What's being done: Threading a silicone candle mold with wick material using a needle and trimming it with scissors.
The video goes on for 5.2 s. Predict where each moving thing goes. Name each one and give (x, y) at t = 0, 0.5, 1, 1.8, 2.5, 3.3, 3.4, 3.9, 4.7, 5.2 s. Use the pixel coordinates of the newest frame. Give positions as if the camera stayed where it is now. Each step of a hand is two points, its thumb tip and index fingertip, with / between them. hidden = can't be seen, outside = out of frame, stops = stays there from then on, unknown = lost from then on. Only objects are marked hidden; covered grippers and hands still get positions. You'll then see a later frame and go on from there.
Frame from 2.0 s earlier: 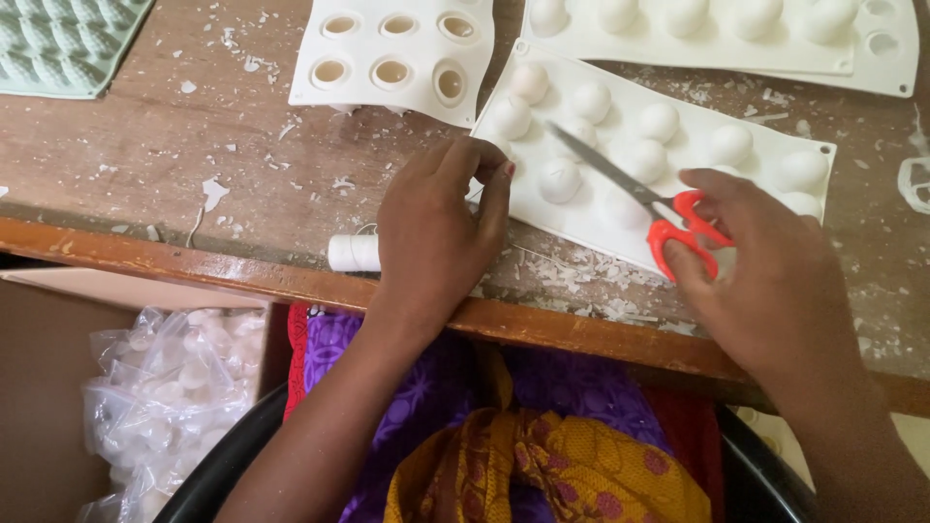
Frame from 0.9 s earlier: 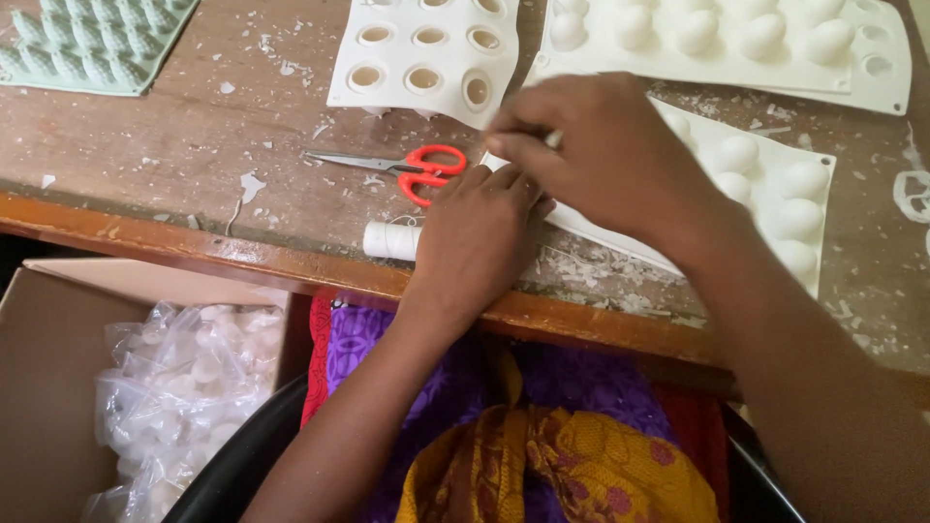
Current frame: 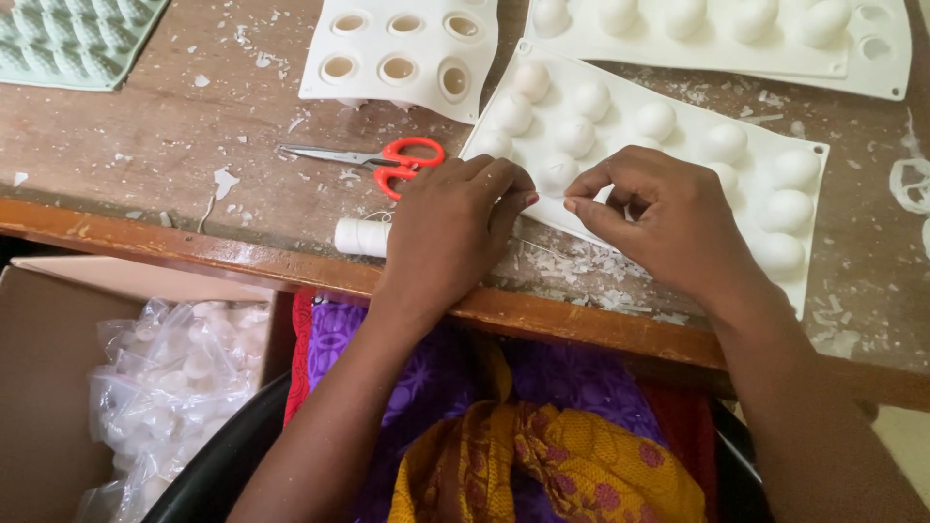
long metal needle: hidden hidden hidden (595, 196) (661, 153) (596, 217) stops
white wick thread: hidden hidden hidden (548, 191) (571, 206) (572, 202) (571, 198) (580, 197) (563, 195) (567, 199)
left hand: (528, 199)/(518, 193) (556, 223)/(565, 169) (555, 216)/(549, 209) (541, 199)/(536, 186) (563, 214)/(562, 200) (562, 212)/(564, 202) (561, 207)/(566, 198) (571, 207)/(575, 193) (555, 200)/(563, 191) (561, 210)/(567, 200)
right hand: (572, 210)/(583, 203) (572, 207)/(575, 201) (600, 201)/(595, 202) (632, 250)/(612, 242) (642, 196)/(633, 192) (599, 219)/(611, 196) (595, 220)/(611, 193) (590, 223)/(613, 201) (603, 224)/(610, 212) (601, 225)/(612, 221)

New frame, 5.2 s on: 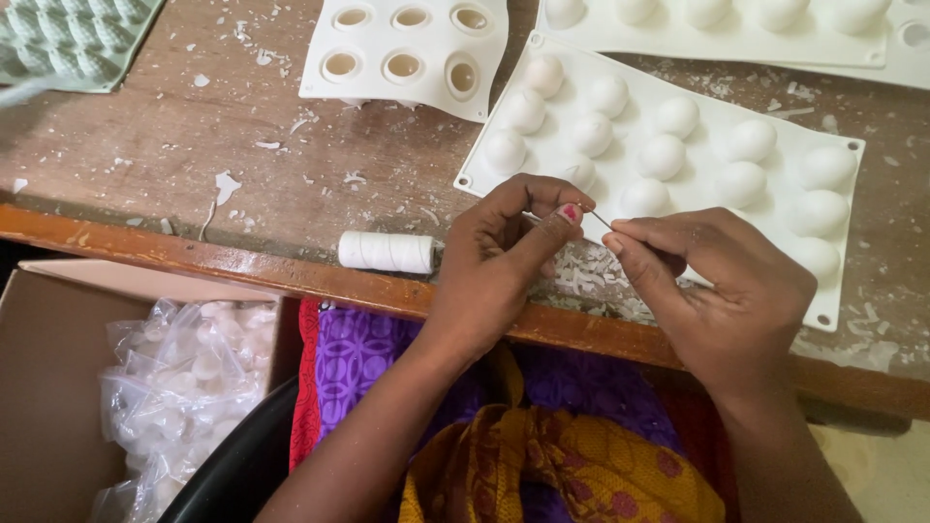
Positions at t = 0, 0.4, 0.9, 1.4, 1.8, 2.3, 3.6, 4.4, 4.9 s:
long metal needle: (607, 225) (606, 225) (607, 225) (605, 223) (605, 225) (591, 236) (586, 238) (584, 238) (608, 190)
white wick thread: (581, 206) (583, 206) (582, 205) (582, 203) (583, 205) (571, 226) (565, 227) (588, 217) (568, 210)
left hand: (575, 219)/(582, 206) (576, 217)/(584, 208) (578, 215)/(585, 205) (576, 213)/(586, 203) (577, 214)/(586, 203) (566, 210)/(571, 202) (542, 214)/(550, 201) (543, 200)/(543, 192) (557, 210)/(556, 198)
right hand: (619, 234)/(631, 229) (616, 236)/(632, 219) (616, 235)/(628, 221) (618, 235)/(629, 219) (616, 235)/(627, 222) (606, 249)/(613, 231) (599, 256)/(608, 239) (580, 266)/(575, 245) (607, 217)/(590, 225)

